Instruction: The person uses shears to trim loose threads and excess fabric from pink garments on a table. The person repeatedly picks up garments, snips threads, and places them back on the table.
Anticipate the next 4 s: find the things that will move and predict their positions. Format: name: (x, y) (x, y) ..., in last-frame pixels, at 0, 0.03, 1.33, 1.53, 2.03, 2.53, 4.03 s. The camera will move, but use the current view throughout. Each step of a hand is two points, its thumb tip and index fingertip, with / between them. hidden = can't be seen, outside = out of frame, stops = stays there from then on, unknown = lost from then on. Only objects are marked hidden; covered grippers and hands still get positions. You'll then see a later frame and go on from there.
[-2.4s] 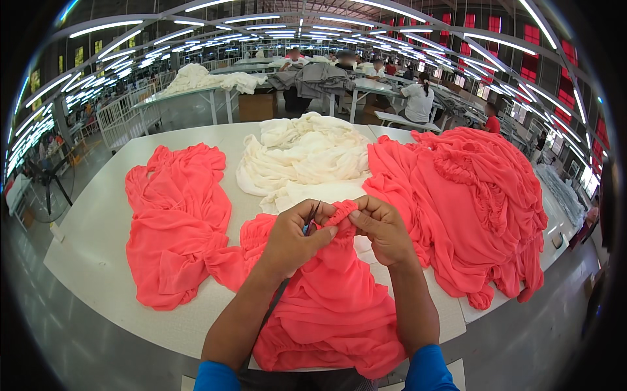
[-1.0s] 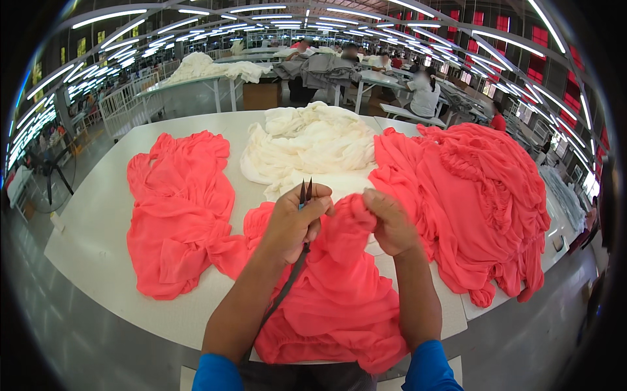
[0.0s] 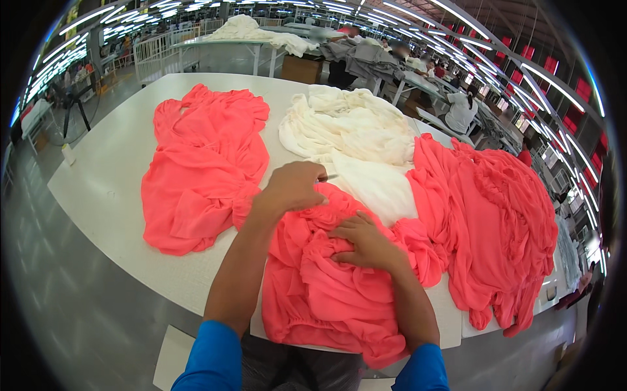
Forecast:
thread shears with dark strap: (326, 178) (324, 184) (323, 155) (331, 201) (327, 195) (338, 190) (294, 163)
pink garment: (335, 274) (335, 274) (348, 263) (353, 270) (356, 268) (379, 270) (525, 226)
left hand: (321, 194)/(319, 178) (320, 200)/(318, 184) (333, 159)/(330, 156) (335, 214)/(338, 208) (324, 213)/(328, 203) (369, 208)/(367, 197) (329, 160)/(326, 164)
right hand: (337, 253)/(332, 233) (342, 255)/(337, 236) (448, 218)/(445, 207) (455, 219)/(453, 210) (463, 219)/(462, 210) (387, 239)/(398, 226) (509, 255)/(509, 256)

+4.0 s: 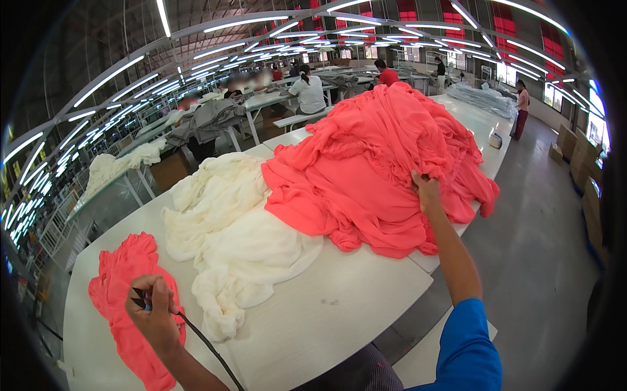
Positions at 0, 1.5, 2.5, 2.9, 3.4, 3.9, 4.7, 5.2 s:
thread shears with dark strap: (143, 299) (187, 308) (258, 327) (249, 355) (225, 332) (184, 303) (142, 281) (136, 282)
pink garment: (137, 318) (141, 329) (152, 359) (196, 360) (209, 346) (211, 348) (208, 319) (199, 337)
left hand: (158, 281)/(161, 283) (187, 314)/(183, 315) (270, 327)/(265, 321) (257, 351)/(261, 345) (234, 331)/(226, 329) (198, 300)/(201, 302) (157, 272)/(155, 271) (149, 274)/(148, 272)
right hand: (413, 172)/(417, 170) (375, 247)/(375, 246) (354, 272)/(352, 269) (283, 322)/(276, 312) (268, 325)/(265, 318) (249, 269)/(247, 265) (269, 241)/(253, 235) (239, 314)/(222, 299)

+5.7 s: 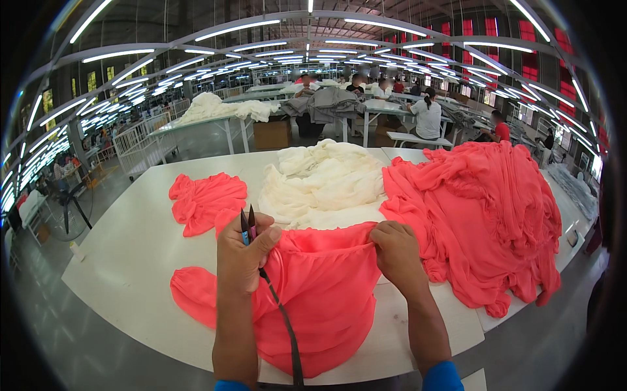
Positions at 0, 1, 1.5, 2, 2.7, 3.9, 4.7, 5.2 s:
thread shears with dark strap: (248, 228) (238, 223) (226, 228) (236, 232) (186, 218) (317, 256) (293, 237) (283, 233)
pink garment: (309, 293) (306, 289) (304, 284) (307, 285) (279, 295) (283, 308) (295, 296) (297, 294)
left hand: (277, 229)/(269, 222) (251, 217)/(251, 214) (249, 221)/(244, 215) (255, 227)/(250, 220) (200, 210)/(197, 209) (331, 263)/(315, 256) (313, 241)/(308, 233) (303, 235)/(302, 231)
right hand: (379, 243)/(375, 240) (405, 227)/(393, 203) (406, 216)/(406, 196) (396, 217)/(403, 197) (355, 299)/(346, 277) (345, 250)/(336, 247) (364, 258)/(354, 236) (369, 237)/(360, 230)

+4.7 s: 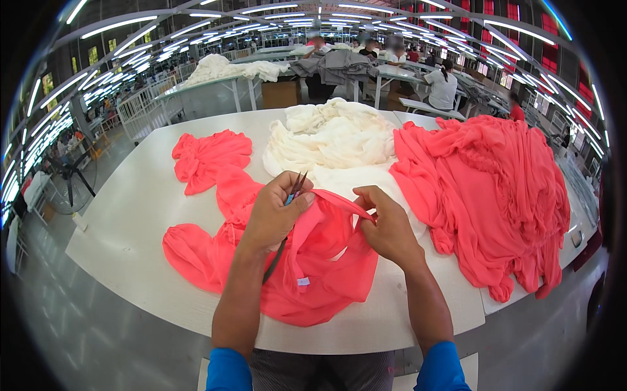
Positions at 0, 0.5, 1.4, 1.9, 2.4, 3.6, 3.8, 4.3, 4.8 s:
thread shears with dark strap: (294, 191) (284, 187) (283, 191) (284, 193) (255, 178) (269, 176) (273, 177) stops
left hand: (315, 196)/(311, 187) (305, 189)/(305, 185) (311, 209)/(302, 198) (288, 200)/(283, 195) (275, 178)/(276, 173) (291, 178)/(292, 171) (294, 179)/(295, 173) (300, 183)/(302, 176) (297, 179)/(297, 174)
right hand: (370, 218)/(360, 194) (377, 196)/(367, 188) (377, 196)/(382, 210) (401, 173)/(403, 198) (408, 170)/(398, 178) (326, 249)/(328, 216) (342, 228)/(342, 207) (331, 231)/(332, 220) (346, 216)/(348, 217)

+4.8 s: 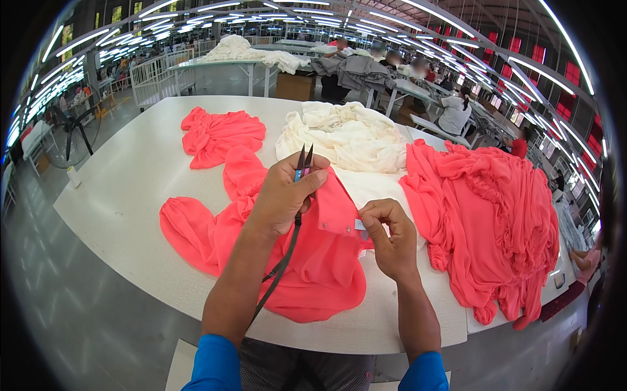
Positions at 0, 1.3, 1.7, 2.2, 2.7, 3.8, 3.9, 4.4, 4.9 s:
thread shears with dark strap: (303, 166) (319, 183) (338, 210) (340, 210) (338, 200) (343, 205) (346, 206) (349, 210) hidden
left hand: (326, 172)/(325, 166) (342, 188)/(333, 178) (362, 222)/(359, 201) (359, 215)/(353, 210) (360, 201)/(351, 210) (355, 217)/(347, 203) (356, 219)/(349, 207) (357, 222)/(348, 211) unknown
right hand: (365, 217)/(367, 218) (362, 223)/(367, 226) (358, 225)/(364, 225) (357, 226)/(356, 229) (356, 222)/(366, 221) (375, 209)/(380, 202) (374, 209)/(379, 203) stops

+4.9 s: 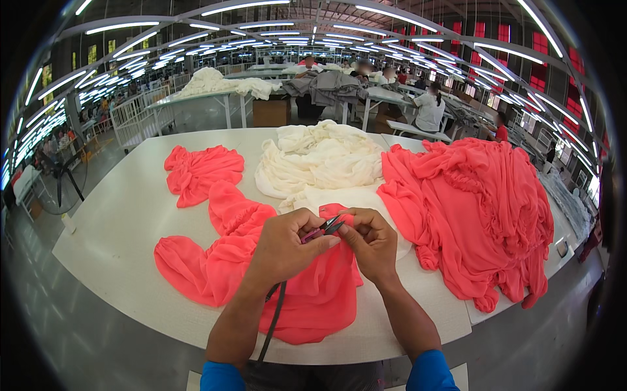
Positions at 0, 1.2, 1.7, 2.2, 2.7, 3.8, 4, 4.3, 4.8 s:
thread shears with dark strap: hidden (323, 226) (323, 228) (305, 209) (305, 220) (248, 201) (243, 198) (234, 195) (203, 192)
pink garment: (292, 279) (293, 277) (293, 278) (294, 275) (295, 275) (294, 271) (289, 269) (284, 270) (276, 261)
right hand: (343, 227)/(347, 222) (341, 230)/(345, 223) (339, 230)/(345, 223) (348, 224)/(348, 218) (348, 222)/(350, 215) (345, 223)/(344, 225) (349, 221)/(342, 222) (339, 237)/(334, 237) (347, 237)/(348, 240)

